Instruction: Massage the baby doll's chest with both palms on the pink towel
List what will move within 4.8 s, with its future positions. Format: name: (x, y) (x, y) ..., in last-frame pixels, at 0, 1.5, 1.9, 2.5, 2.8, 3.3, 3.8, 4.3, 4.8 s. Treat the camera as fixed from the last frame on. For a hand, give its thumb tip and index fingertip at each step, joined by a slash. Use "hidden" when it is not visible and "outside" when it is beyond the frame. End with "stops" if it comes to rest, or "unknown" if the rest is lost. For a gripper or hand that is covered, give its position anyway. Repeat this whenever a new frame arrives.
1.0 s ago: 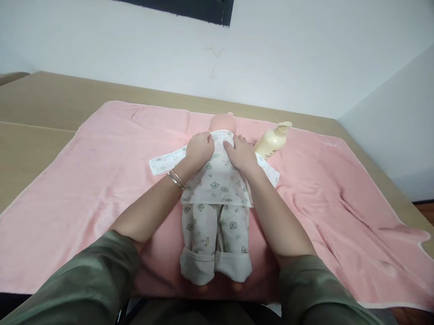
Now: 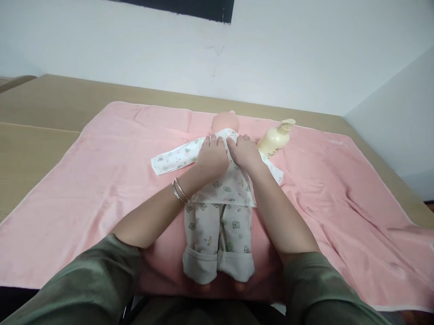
left hand: (224, 150)/(226, 142) (216, 156)/(220, 157) (215, 139)/(214, 142) (216, 140)/(215, 138) (220, 147)/(218, 139) (217, 141)/(218, 143) (219, 147)/(222, 142) (221, 152)/(220, 147) (213, 143)/(217, 145)
right hand: (230, 137)/(237, 139) (229, 141)/(233, 139) (223, 152)/(221, 143) (225, 142)/(235, 135) (226, 141)/(232, 136) (225, 151)/(224, 146) (226, 145)/(232, 140) (229, 140)/(231, 137) (221, 152)/(226, 142)

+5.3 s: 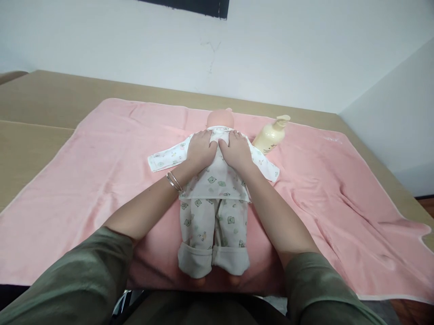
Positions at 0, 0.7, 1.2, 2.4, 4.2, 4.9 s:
left hand: (211, 139)/(213, 132) (211, 140)/(212, 144) (211, 145)/(211, 150) (214, 137)/(214, 143) (226, 134)/(231, 126) (256, 95)/(269, 97)
right hand: (220, 138)/(228, 132) (223, 146)/(224, 148) (224, 137)/(229, 140) (223, 147)/(224, 143) unknown

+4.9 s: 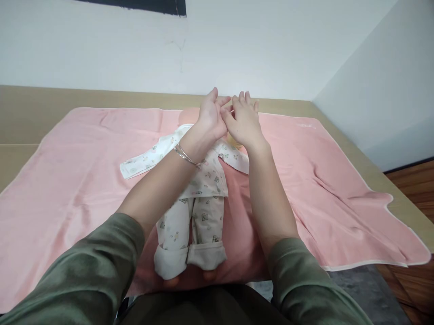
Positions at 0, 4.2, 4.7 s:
right hand: (221, 107)/(227, 92) (186, 141)/(172, 131) (194, 139)/(192, 129)

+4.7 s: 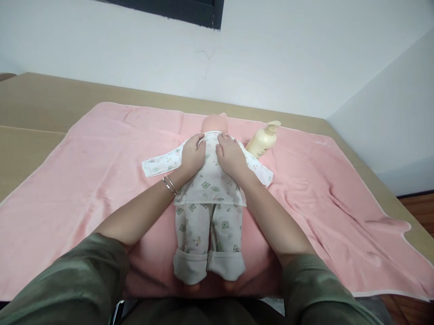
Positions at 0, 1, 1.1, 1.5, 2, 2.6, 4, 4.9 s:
left hand: (202, 140)/(206, 135) (203, 143)/(210, 138) (203, 143)/(210, 139) (208, 145)/(210, 139) (209, 141)/(207, 138) (211, 144)/(210, 138) (207, 142)/(208, 147) (208, 144)/(209, 147)

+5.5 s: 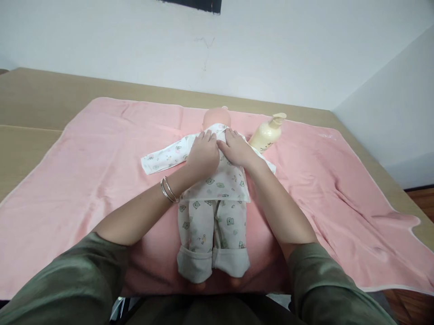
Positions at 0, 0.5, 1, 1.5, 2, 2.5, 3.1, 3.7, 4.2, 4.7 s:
left hand: (214, 145)/(216, 136) (215, 150)/(216, 146) (209, 136)/(212, 141) (210, 139)/(210, 142) (207, 139)/(211, 143) (212, 142)/(214, 140) (206, 128)/(210, 125) (202, 124)/(208, 115) (218, 122)/(224, 119) unknown
right hand: (218, 140)/(223, 130) (221, 136)/(220, 137) (216, 148)/(215, 139) (216, 139)/(222, 130) (215, 147)/(212, 141) (218, 140)/(219, 133) (219, 134)/(220, 121) (207, 145)/(207, 132) (233, 122)/(228, 106) (259, 105)/(264, 91)

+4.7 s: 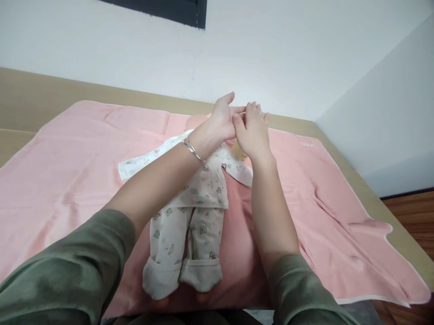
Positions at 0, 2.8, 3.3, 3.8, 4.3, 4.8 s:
right hand: (236, 113)/(242, 99) (232, 125)/(234, 117) (237, 121)/(237, 108) (239, 121)/(238, 115) (235, 117)/(234, 123) (225, 120)/(235, 125)

